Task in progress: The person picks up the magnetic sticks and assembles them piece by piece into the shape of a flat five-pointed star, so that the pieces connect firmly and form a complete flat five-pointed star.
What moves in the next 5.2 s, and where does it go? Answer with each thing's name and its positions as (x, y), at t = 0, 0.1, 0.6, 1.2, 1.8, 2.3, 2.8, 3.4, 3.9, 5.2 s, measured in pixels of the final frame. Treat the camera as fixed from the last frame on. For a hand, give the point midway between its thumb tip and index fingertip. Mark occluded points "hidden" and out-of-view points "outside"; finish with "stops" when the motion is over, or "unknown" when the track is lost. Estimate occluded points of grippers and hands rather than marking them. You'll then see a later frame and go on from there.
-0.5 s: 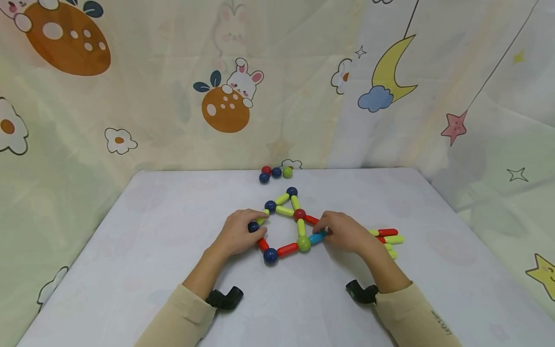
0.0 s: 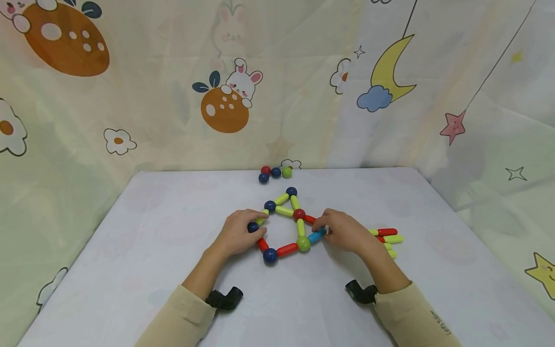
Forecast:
green magnetic ball: (286, 173) (286, 173) (286, 173) (286, 173) (286, 173) (287, 171) (285, 171) (288, 173) (293, 172) (310, 193)
right hand: (320, 237) (320, 236) (324, 213) (315, 185) (295, 175) (288, 169) (282, 172) (288, 175) (291, 171) (309, 192)

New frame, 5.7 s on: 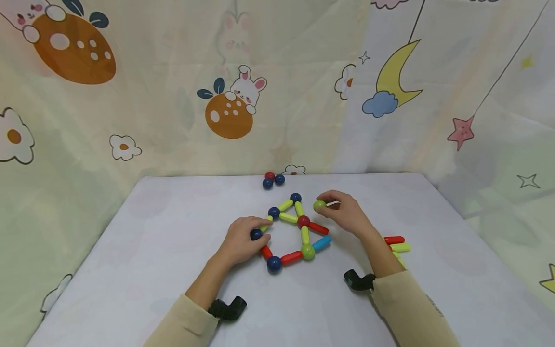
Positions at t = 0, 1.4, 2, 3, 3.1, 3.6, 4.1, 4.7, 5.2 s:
light blue magnetic stick: (322, 243) (322, 243) (322, 243) (321, 240) (321, 239) (322, 233) (319, 223) (311, 216) (308, 215)
green magnetic ball: (320, 206) (335, 233) (334, 233) (333, 231) (332, 230) (330, 221) (323, 211) (311, 204) (307, 203)
left hand: (273, 231) (273, 231) (273, 231) (273, 231) (273, 231) (275, 238) (275, 253) (274, 244) (273, 247)
right hand: (320, 206) (334, 232) (333, 233) (332, 229) (332, 228) (331, 220) (325, 209) (314, 205) (312, 205)

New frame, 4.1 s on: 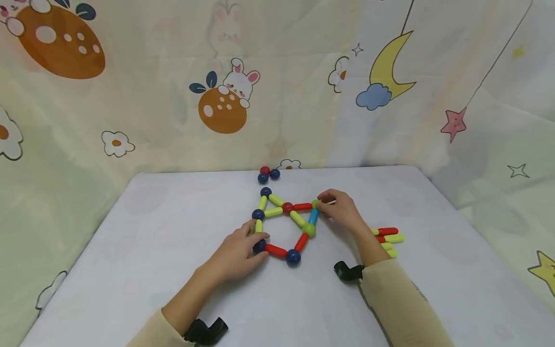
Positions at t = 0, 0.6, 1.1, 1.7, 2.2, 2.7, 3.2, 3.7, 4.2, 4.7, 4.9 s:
light blue magnetic stick: (314, 217) (305, 209) (302, 208) (301, 207) (301, 207) (301, 207) (301, 207) (301, 207) (296, 203) stops
green magnetic ball: (317, 204) (305, 198) (301, 197) (300, 196) (300, 196) (300, 196) (300, 196) (300, 196) (293, 192) stops
yellow-green magnetic stick: (375, 231) (375, 231) (375, 231) (375, 231) (375, 231) (362, 227) (363, 217) (352, 213) (327, 218) (315, 218) (314, 218)
right hand: (320, 203) (309, 199) (307, 199) (338, 210) (369, 225) (364, 231) (365, 221) (352, 217) (327, 220) (315, 220) (314, 220)

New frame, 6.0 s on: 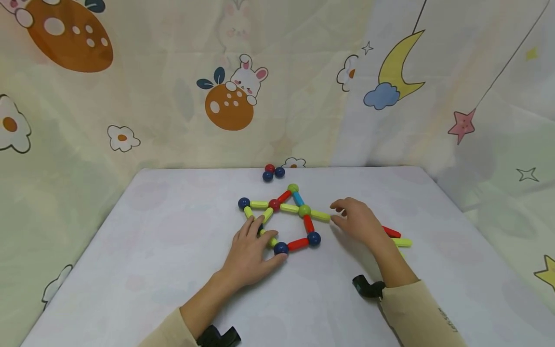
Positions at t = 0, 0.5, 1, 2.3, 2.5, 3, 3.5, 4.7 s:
red magnetic stick: (391, 232) (388, 230) (385, 227) (351, 222) (344, 223) (331, 227) (327, 230) (326, 229)
right hand: (335, 215) (371, 222) (383, 231) (348, 225) (341, 227) (329, 232) (324, 236) (320, 202)

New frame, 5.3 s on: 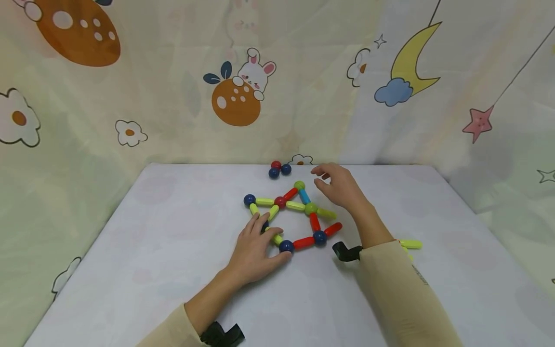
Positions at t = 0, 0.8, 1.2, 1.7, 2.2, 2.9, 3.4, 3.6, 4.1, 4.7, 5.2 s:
dark blue magnetic ball: (286, 170) (286, 170) (286, 169) (286, 169) (286, 171) (288, 166) (296, 174) (297, 173) (306, 177) (320, 189) (336, 195)
right hand: (315, 178) (292, 164) (290, 164) (286, 166) (286, 171) (288, 164) (296, 171) (297, 171) (307, 174) (322, 187) (338, 193)

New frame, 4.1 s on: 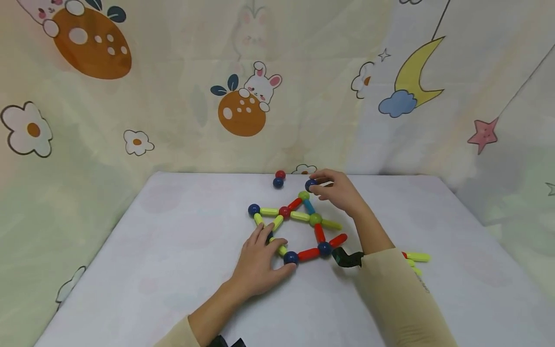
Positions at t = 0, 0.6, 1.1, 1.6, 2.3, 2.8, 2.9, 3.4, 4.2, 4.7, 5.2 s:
light blue magnetic stick: (309, 206) (309, 206) (309, 206) (309, 206) (309, 206) (309, 206) (309, 206) (309, 206) (309, 207) (305, 206) (294, 207)
green magnetic ball: (304, 196) (304, 196) (304, 196) (304, 196) (304, 196) (304, 196) (304, 196) (304, 196) (304, 196) (299, 196) (284, 199)
yellow-green magnetic stick: (331, 225) (331, 225) (331, 225) (331, 225) (331, 225) (331, 225) (331, 225) (331, 225) (332, 225) (330, 221) (322, 215)
red magnetic stick: (338, 240) (338, 240) (338, 240) (338, 240) (338, 240) (338, 240) (338, 240) (338, 240) (338, 240) (338, 235) (334, 226)
dark blue magnetic ball: (311, 186) (325, 198) (341, 205) (349, 216) (350, 224) (348, 228) (348, 227) (348, 228) (348, 230) (347, 224) (336, 213)
right hand: (312, 183) (326, 197) (343, 202) (351, 213) (351, 223) (349, 226) (348, 225) (347, 232) (347, 233) (349, 224) (343, 211)

